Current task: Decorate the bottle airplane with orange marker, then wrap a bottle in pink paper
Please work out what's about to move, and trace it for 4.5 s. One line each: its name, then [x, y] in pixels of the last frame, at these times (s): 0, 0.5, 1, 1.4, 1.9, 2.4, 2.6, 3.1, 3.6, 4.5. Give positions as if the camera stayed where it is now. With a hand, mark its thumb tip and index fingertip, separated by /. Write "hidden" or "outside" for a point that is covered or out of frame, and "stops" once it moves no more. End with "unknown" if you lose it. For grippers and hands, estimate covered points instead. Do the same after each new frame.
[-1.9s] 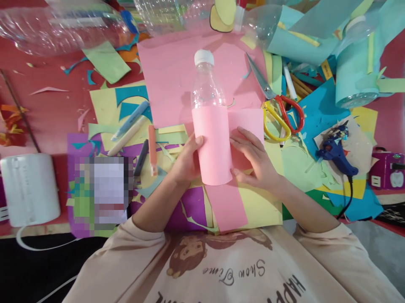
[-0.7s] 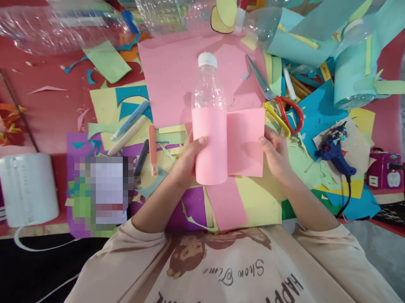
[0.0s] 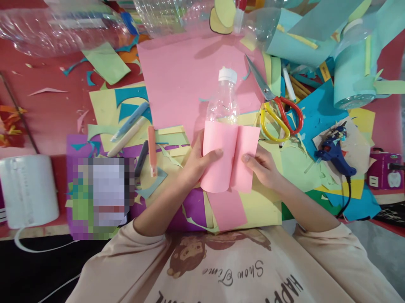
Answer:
left hand: [223, 149]/[218, 131] [223, 148]/[220, 134] [226, 150]/[221, 136] [228, 154]/[222, 138] [213, 146]/[224, 136] [222, 156]/[225, 139] [225, 159]/[224, 141] [220, 149]/[223, 137] [221, 151]/[225, 137] [216, 146]/[225, 139]
right hand: [242, 156]/[242, 165] [245, 157]/[244, 169] [242, 158]/[239, 167] [243, 159]/[241, 169] [242, 161]/[245, 173] [244, 153]/[248, 167] [240, 155]/[243, 167] [241, 150]/[240, 161] stops

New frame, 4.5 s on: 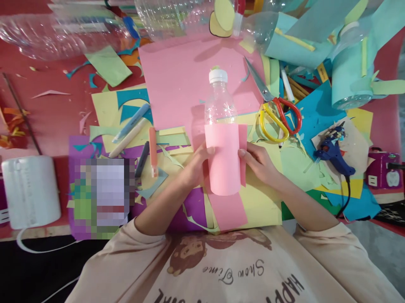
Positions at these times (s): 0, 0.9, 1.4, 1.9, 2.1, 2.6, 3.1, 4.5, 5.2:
clear plastic bottle with white cap: [222, 134] [220, 132] [221, 132] [216, 128] [215, 128] [215, 127] [216, 127] [216, 126] [214, 124]
wide pink paper sheet: [224, 158] [223, 151] [223, 151] [219, 147] stops
blue hot glue gun: [332, 152] [332, 150] [335, 148] [367, 148] [310, 138] [279, 125] [279, 127] [277, 129] [275, 131]
left hand: [216, 146]/[225, 139] [220, 144]/[224, 141] [220, 144]/[226, 141] [214, 139]/[222, 137] [215, 140]/[220, 136] [215, 142]/[221, 138] [215, 145]/[220, 139] [215, 144]/[220, 141] [213, 143]/[217, 138]
right hand: [238, 149]/[242, 161] [323, 164]/[337, 145] [326, 163]/[335, 155] [344, 162]/[342, 161] [297, 146]/[290, 145] [268, 134]/[272, 140] [265, 137]/[271, 144] [263, 138]/[273, 146] [263, 141]/[271, 149]

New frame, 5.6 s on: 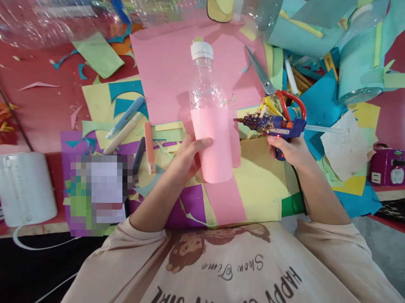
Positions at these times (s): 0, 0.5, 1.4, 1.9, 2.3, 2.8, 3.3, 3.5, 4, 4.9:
clear plastic bottle with white cap: [211, 117] [208, 115] [200, 109] [194, 106] [195, 107] [192, 105] [184, 100] [180, 98] [175, 96] [184, 100]
wide pink paper sheet: [215, 144] [212, 142] [207, 137] [203, 135] [203, 135] [201, 133] [195, 129] [193, 127] [189, 125] [195, 129]
blue hot glue gun: [275, 127] [273, 129] [268, 136] [268, 137] [274, 136] [268, 139] [265, 143] [264, 144] [262, 147] [266, 144]
left hand: [210, 137]/[219, 134] [207, 136]/[211, 130] [200, 131]/[205, 129] [196, 129]/[201, 126] [196, 127]/[202, 125] [194, 126]/[201, 125] [185, 122]/[190, 123] [180, 122]/[185, 121] [178, 119]/[181, 120] [178, 123]/[182, 121]
right hand: [264, 139]/[272, 147] [263, 141]/[272, 149] [259, 147]/[265, 149] [259, 148]/[266, 150] [262, 147]/[267, 152] [260, 150]/[267, 154] [258, 154]/[267, 157] [257, 156]/[267, 158] [258, 159]/[268, 160] [260, 155]/[271, 160]

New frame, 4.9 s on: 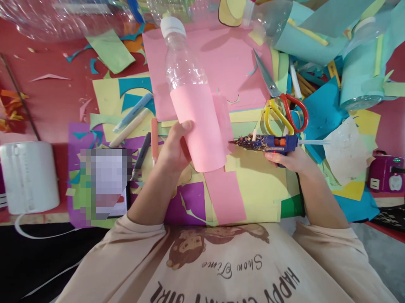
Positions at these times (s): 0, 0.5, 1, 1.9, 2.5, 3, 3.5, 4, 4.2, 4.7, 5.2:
clear plastic bottle with white cap: [192, 98] [201, 104] [199, 103] [205, 109] [208, 110] [215, 117] [219, 120] [224, 122] [218, 119] [226, 126] [227, 129]
wide pink paper sheet: [201, 127] [206, 133] [205, 131] [210, 134] [212, 135] [217, 142] [220, 146] [223, 150] [219, 144] [225, 144] [223, 147]
blue hot glue gun: [270, 144] [274, 140] [277, 136] [351, 158] [351, 154] stops
left hand: [185, 120]/[189, 118] [198, 125]/[204, 122] [194, 121]/[202, 120] [200, 124]/[210, 127] [202, 125]/[211, 127] [207, 133]/[217, 135] [218, 139]/[224, 135] [222, 144]/[228, 135] [213, 134]/[229, 132] [214, 130]/[230, 131] [214, 131]/[233, 137]
right hand: [263, 156]/[273, 161] [263, 151]/[271, 157] [266, 147]/[270, 152] [357, 153]/[362, 169] [250, 137]/[250, 146] [241, 136]/[245, 145] [242, 143]/[246, 150] [239, 147]/[242, 155] [241, 149]/[236, 150] [243, 155]/[232, 142] [242, 155]/[229, 144]

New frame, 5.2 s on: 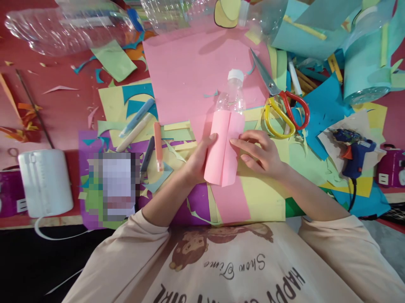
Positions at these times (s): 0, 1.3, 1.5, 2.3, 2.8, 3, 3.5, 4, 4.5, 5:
clear plastic bottle with white cap: [227, 129] [228, 130] [222, 125] [214, 120] [210, 115] [211, 115] [223, 98] [223, 98] [225, 99] [250, 111]
wide pink paper sheet: [224, 147] [225, 148] [220, 142] [215, 137] [214, 135] [214, 137] [225, 122] [225, 121] [227, 122] [244, 138]
left hand: [215, 132]/[234, 137] [218, 132]/[231, 135] [212, 127]/[228, 133] [204, 120]/[229, 126] [200, 123]/[221, 124] [200, 122]/[222, 127] [228, 146]/[219, 110] [236, 144]/[219, 107] [237, 147]/[219, 109] [242, 169]/[231, 119]
right hand: [243, 154]/[230, 144] [247, 144]/[235, 125] [240, 155]/[225, 143] [237, 175]/[220, 158] [232, 160]/[234, 130] [231, 161]/[229, 130] [236, 149]/[240, 119] [234, 151]/[237, 120] [233, 156]/[239, 119] [245, 141]/[245, 125]

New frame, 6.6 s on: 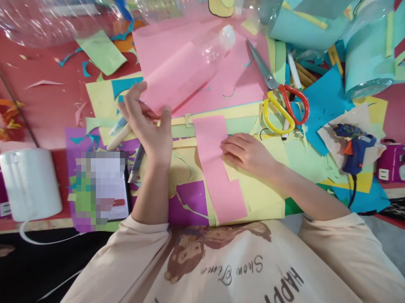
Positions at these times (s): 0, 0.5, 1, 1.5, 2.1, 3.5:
clear plastic bottle with white cap: [188, 71] [191, 67] [197, 63] [202, 72] stops
wide pink paper sheet: [174, 81] [176, 78] [182, 74] [188, 83] stops
notched pink paper strip: [217, 167] [206, 158] [217, 143] [234, 130] [235, 137] [235, 148]
left hand: [190, 117]/[177, 91] [162, 107]/[155, 85] [169, 114]/[157, 86] [200, 127]/[208, 118] [226, 148]/[234, 138] [237, 160]/[219, 107]
right hand: [225, 155]/[220, 150] [237, 135]/[228, 131] [248, 123]/[242, 117] [253, 119]/[252, 111] [251, 125]/[247, 121] [244, 130]/[245, 118]

